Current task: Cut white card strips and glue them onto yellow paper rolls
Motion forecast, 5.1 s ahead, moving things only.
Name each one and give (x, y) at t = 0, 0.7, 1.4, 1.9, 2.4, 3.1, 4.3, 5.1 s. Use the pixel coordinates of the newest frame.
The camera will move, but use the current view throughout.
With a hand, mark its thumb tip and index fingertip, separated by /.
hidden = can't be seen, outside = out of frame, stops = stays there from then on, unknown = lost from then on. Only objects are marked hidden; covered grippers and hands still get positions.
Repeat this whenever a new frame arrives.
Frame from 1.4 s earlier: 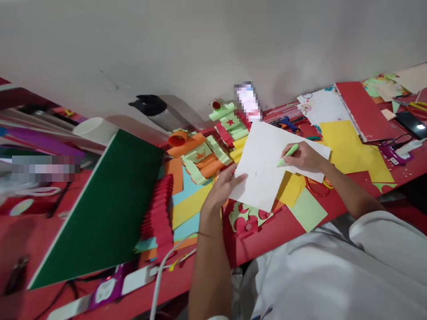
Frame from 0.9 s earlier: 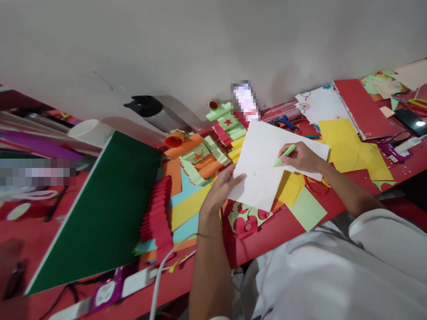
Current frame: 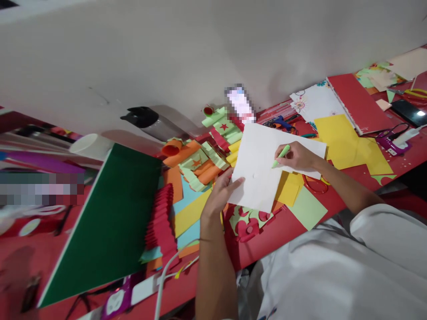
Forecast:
white card sheet: (264, 161) (264, 160) (202, 119) (121, 107) (130, 108) (143, 110) (152, 111) (158, 110)
light green pen: (282, 156) (286, 153) (278, 157) (263, 178) stops
left hand: (246, 177)/(245, 172) (246, 177)/(244, 171) (208, 163)/(203, 158) (180, 170)/(173, 168) unknown
right hand: (279, 161)/(279, 162) (283, 156)/(285, 157) (287, 151)/(276, 147) (281, 161)/(273, 160) (279, 166)/(272, 166) (301, 143)/(296, 140) (269, 168)/(262, 158) (275, 169)/(273, 167)

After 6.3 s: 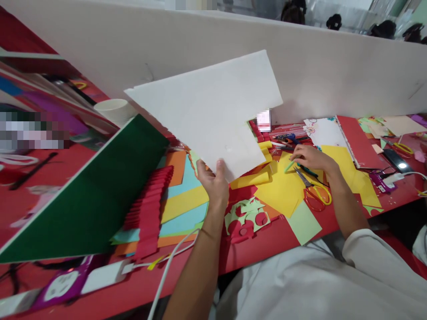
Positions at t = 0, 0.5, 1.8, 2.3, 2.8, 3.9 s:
white card sheet: (214, 109) (218, 110) (222, 112) (224, 116) (228, 120) hidden
light green pen: (290, 165) (290, 167) (285, 157) (276, 168) (276, 168) hidden
scissors with red and yellow handles: (310, 188) (310, 188) (310, 188) (310, 188) (311, 187) (270, 169)
right hand: (293, 160)/(289, 162) (292, 167)/(291, 164) (288, 159)/(287, 156) (302, 175)/(302, 172) (310, 192)/(309, 183) (273, 181)/(271, 174)

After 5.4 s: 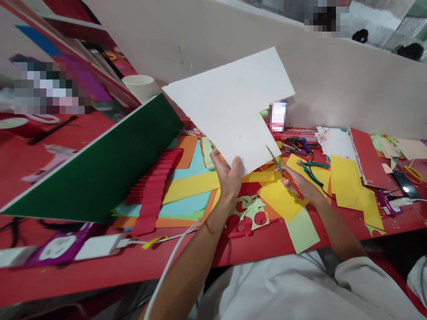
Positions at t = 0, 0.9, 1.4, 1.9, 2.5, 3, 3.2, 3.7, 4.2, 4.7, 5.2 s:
white card sheet: (234, 106) (234, 107) (239, 105) (238, 106) (243, 112) (243, 112) (244, 114) (239, 113) (245, 115) (245, 112) (252, 114)
left hand: (237, 158)/(223, 147) (242, 154)/(228, 146) (247, 155)/(233, 145) (246, 156)/(233, 147) (251, 158)/(245, 152) (252, 158)/(246, 153) (252, 158)/(246, 154) (248, 155)/(242, 150) (253, 158)/(247, 152) (253, 159)/(246, 153) (256, 160)/(249, 154)
right hand: (277, 180)/(275, 173) (276, 175)/(276, 174) (278, 174)/(276, 172) (277, 174)/(278, 174) (281, 173)/(280, 175) (279, 172)/(281, 177) (278, 173)/(283, 178) (285, 178)/(284, 162) unknown

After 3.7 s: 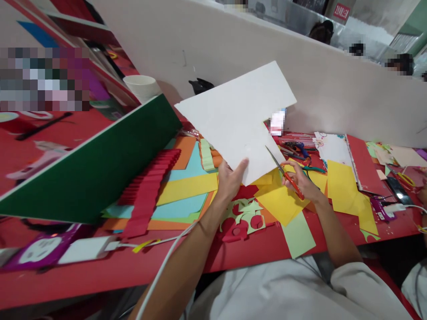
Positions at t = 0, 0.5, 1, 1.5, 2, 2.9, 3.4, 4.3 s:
white card sheet: (240, 116) (245, 119) (245, 116) (252, 118) (253, 119) (264, 123) (270, 133) (233, 111)
scissors with red and yellow handles: (282, 170) (283, 171) (283, 173) (285, 172) (294, 169) (313, 163) (304, 164) (288, 172)
left hand: (247, 158)/(241, 153) (252, 161)/(245, 155) (251, 163)/(244, 156) (255, 163)/(247, 157) (254, 163)/(246, 157) (256, 167)/(251, 160) (262, 170)/(256, 164) (247, 159)/(238, 154)

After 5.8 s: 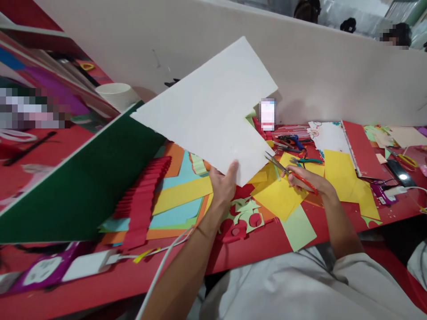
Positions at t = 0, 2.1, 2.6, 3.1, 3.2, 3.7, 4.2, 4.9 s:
white card sheet: (215, 108) (239, 116) (239, 119) (240, 119) (241, 117) (240, 115) (239, 120) (242, 124)
scissors with red and yellow handles: (287, 172) hidden (279, 165) stops
left hand: (236, 160)/(229, 154) (248, 163)/(244, 158) (247, 162)/(243, 155) (250, 164)/(245, 155) (249, 163)/(244, 155) (248, 163)/(243, 156) (251, 164)/(246, 157) (253, 166)/(249, 160)

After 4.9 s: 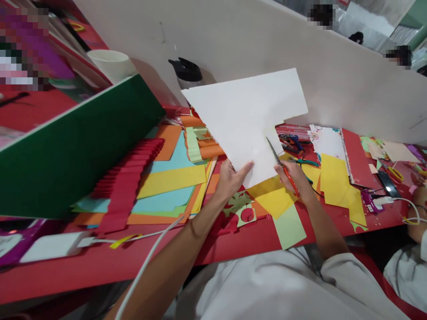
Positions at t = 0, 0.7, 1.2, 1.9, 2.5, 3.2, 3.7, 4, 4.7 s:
white card sheet: (247, 117) (249, 118) (251, 122) (253, 124) (257, 125) (257, 128) (256, 123) (253, 116) (253, 113)
left hand: (252, 161)/(248, 155) (255, 162)/(251, 156) (256, 163)/(252, 158) (257, 164)/(254, 159) (259, 166)/(256, 160) (258, 167)/(255, 160) (257, 162)/(252, 156) (254, 159)/(249, 153) (252, 160)/(246, 154)
right hand: (270, 164)/(281, 174) (271, 164)/(279, 173) (268, 164)/(278, 173) (270, 163)/(282, 165) (272, 162)/(281, 163) (269, 163)/(278, 162) (267, 162)/(277, 161) (276, 165)/(280, 160) (271, 170)/(281, 173)

